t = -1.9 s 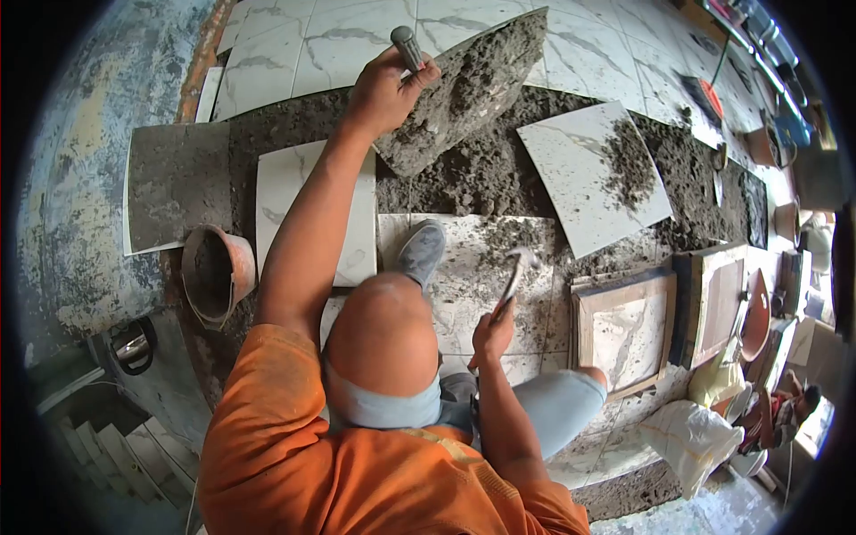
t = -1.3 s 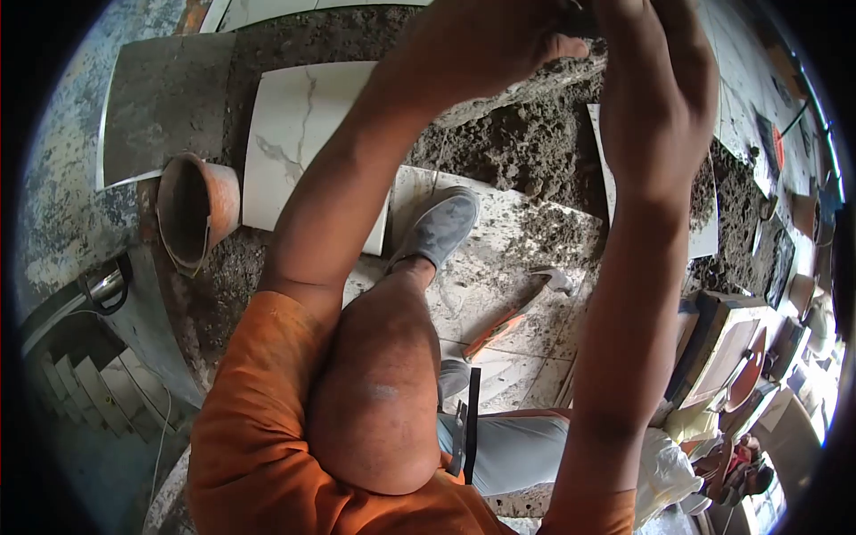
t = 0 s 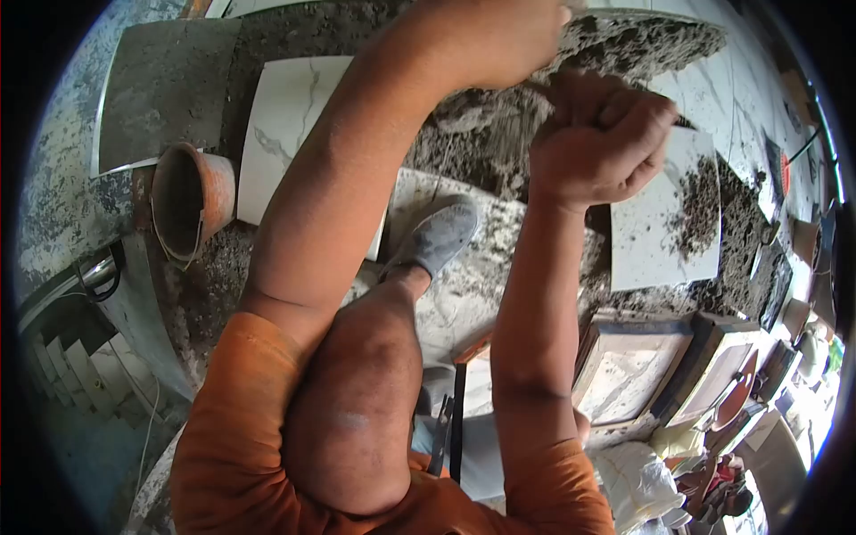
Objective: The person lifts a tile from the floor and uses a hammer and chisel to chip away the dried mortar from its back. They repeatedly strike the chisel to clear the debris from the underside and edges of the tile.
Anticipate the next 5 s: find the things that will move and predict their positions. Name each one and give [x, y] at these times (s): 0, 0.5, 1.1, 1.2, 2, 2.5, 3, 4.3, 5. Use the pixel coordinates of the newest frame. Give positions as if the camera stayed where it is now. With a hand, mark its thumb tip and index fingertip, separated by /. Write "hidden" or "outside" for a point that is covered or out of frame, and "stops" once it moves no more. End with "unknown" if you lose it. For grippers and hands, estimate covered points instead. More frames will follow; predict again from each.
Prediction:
mortar-covered tile: [582, 51] [540, 54] [535, 31] [531, 35] [541, 51] [547, 51] [533, 52] [535, 59] [542, 47]
steel chisel: [559, 96] [604, 107] [521, 77] [549, 82] [586, 81] [515, 86] [603, 110] [601, 68] [575, 83]
left hand: [563, 8]/[565, 15] outside outside outside outside [540, 3]/[530, 14] [555, 4]/[524, 20] outside/[517, 12] outside
right hand: [655, 120]/[601, 127] [718, 171]/[647, 160] [604, 89]/[572, 89] [628, 98]/[586, 94] [715, 153]/[650, 170] [602, 89]/[560, 113] [740, 214]/[684, 239] [747, 125]/[700, 152] [729, 109]/[689, 135]

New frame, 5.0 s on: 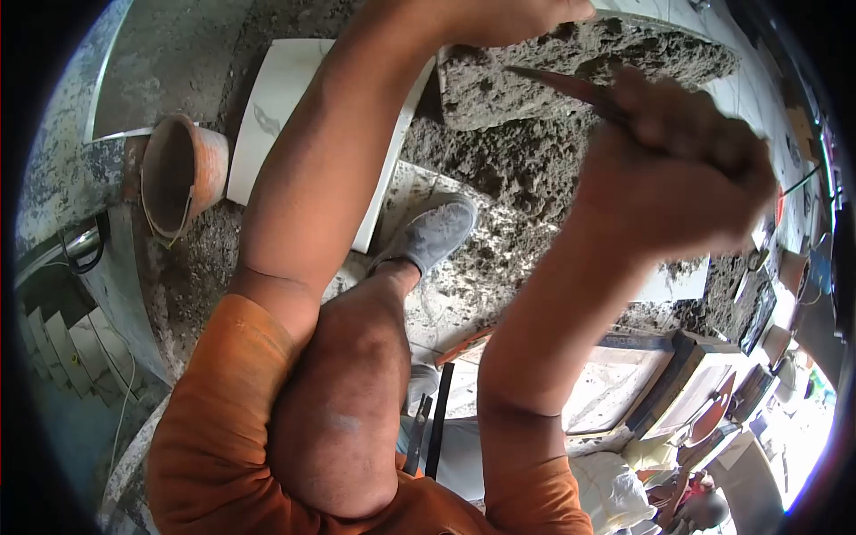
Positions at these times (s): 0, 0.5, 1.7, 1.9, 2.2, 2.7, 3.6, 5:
mortar-covered tile: [578, 60] [566, 79] [581, 85] [590, 86] [588, 93] [596, 96] [609, 88] [643, 88]
steel chisel: [613, 102] [685, 133] [706, 102] [760, 140] [728, 138] [753, 146] [681, 117] [744, 109]
left hand: [602, 10]/[576, 1] [592, 25]/[555, 31] [603, 33]/[567, 45] [609, 39]/[557, 46] [619, 52]/[556, 61] [602, 51]/[560, 57] [632, 66]/[592, 59] [604, 69]/[594, 44]
right hand: [752, 150]/[716, 169] [787, 250]/[750, 259] [809, 172]/[772, 190] unknown

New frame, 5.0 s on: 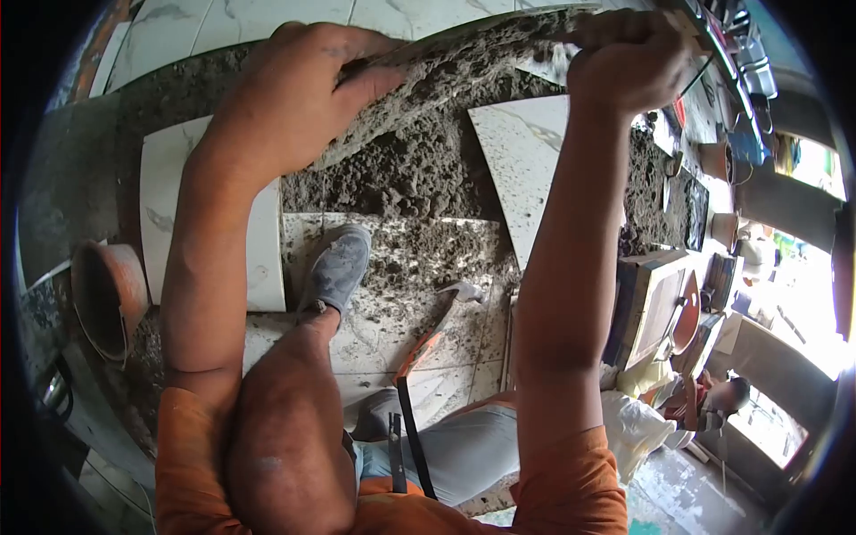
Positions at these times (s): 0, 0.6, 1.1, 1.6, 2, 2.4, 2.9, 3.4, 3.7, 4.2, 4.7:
mortar-covered tile: [448, 70] [430, 74] [430, 69] [417, 67] [406, 70] [402, 76] [389, 78] [378, 58] [373, 56] [385, 60] [374, 78]
steel chisel: [580, 36] [630, 63] [492, 81] [632, 96] [585, 78] [584, 84] [508, 66] [426, 88] [501, 74] [455, 71] [494, 84]
left hand: [398, 72]/[387, 50] [396, 80]/[378, 53] [396, 82]/[382, 48] [388, 52]/[361, 34] [384, 50]/[368, 33] [377, 50]/[360, 36] [367, 37]/[361, 25] [363, 27]/[352, 17] [371, 32]/[367, 24] [350, 16]/[345, 11] [367, 32]/[355, 19]
right hand: [656, 24]/[635, 38] [699, 66]/[652, 62] [565, 66]/[538, 72] [691, 129]/[658, 115] [681, 125]/[644, 132] [672, 136]/[644, 148] [562, 63]/[530, 60] [455, 76]/[438, 83] [578, 98]/[546, 113] [528, 69]/[494, 75] [569, 96]/[537, 96]

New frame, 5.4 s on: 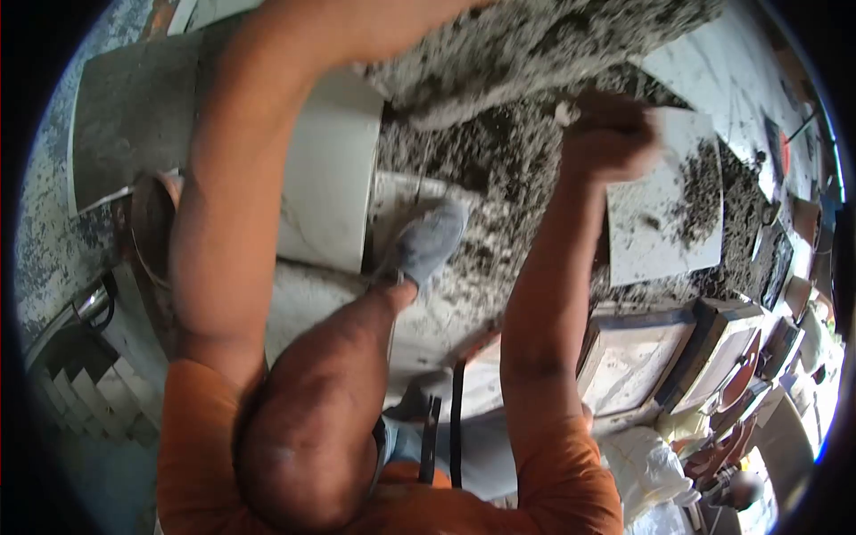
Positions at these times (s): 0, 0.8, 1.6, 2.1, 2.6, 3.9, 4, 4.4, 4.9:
mortar-covered tile: [522, 47] [575, 17] [672, 120] [677, 126] [684, 134] [426, 177] [420, 173] [424, 177] [529, 124]
steel chisel: [588, 114] [643, 217] [801, 248] [834, 219] [821, 202] [813, 168] [819, 167] [815, 161] [810, 155]
claw hammer with orange handle: [484, 337] [484, 337] [484, 337] [484, 337] [484, 337] [484, 337] [484, 337] [508, 328] [555, 356]
left hand: [534, 12]/outside outside [539, 113]/[514, 86] [529, 143]/[513, 113] [544, 154]/[526, 124] [804, 177]/[788, 149] [784, 159]/[785, 142] [803, 170]/[794, 149] [801, 173]/[789, 145]
right hand: [646, 119]/[607, 114] [703, 244]/[676, 257] unknown

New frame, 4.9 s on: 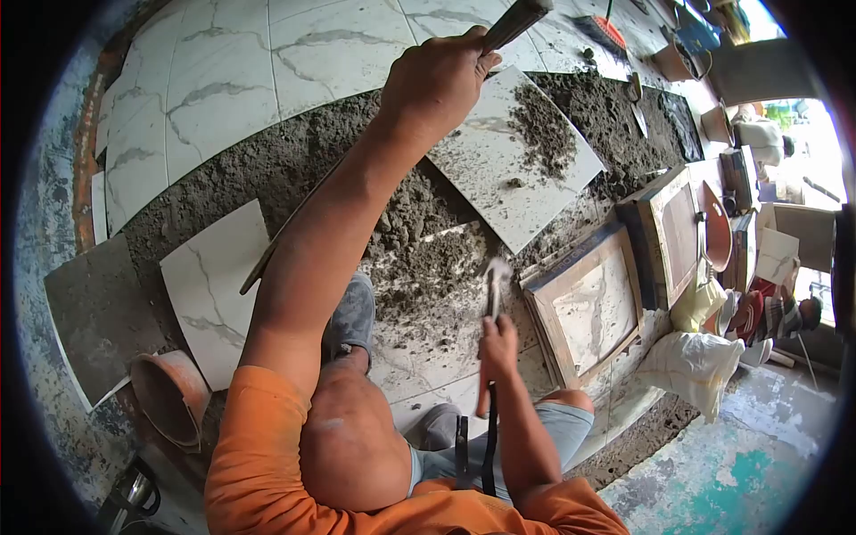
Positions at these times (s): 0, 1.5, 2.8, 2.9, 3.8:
mortar-covered tile: [301, 211] [406, 161] [418, 151] [417, 151] [400, 147]
steel chisel: [503, 32] [487, 51] [479, 50] [477, 51] [459, 47]
claw hammer with orange handle: [491, 334] [702, 242] [663, 199] [666, 207] [673, 234]
left hand: [500, 55]/[486, 47] [497, 70]/[475, 62] [488, 77]/[468, 64] [485, 77]/[465, 64] [467, 70]/[449, 57]
right hand: [485, 318]/[484, 323] [683, 135]/[687, 122] [670, 180]/[668, 143] [611, 159]/[603, 146] [649, 140]/[650, 115]

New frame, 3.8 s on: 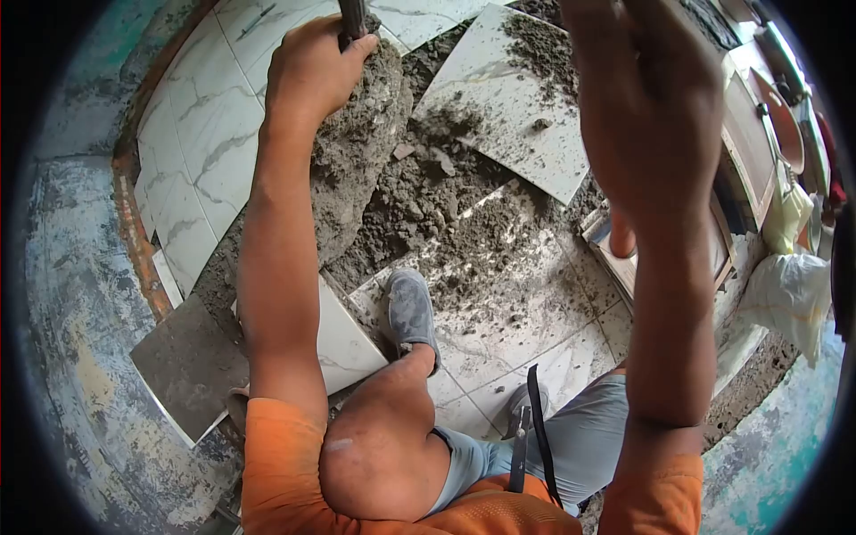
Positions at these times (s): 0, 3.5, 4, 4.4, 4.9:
mortar-covered tile: [350, 147] [326, 144] [322, 142] [330, 143] [330, 144]
steel chisel: [353, 21] [277, 42] [291, 37] [303, 33] [316, 30]
claw hammer with orange handle: [621, 120] hidden [550, 122] [551, 27] [459, 9]
left hand: [373, 38]/[355, 35] [304, 11]/[301, 26] [300, 11]/[292, 28] [325, 27]/[311, 37] [326, 27]/[310, 27]

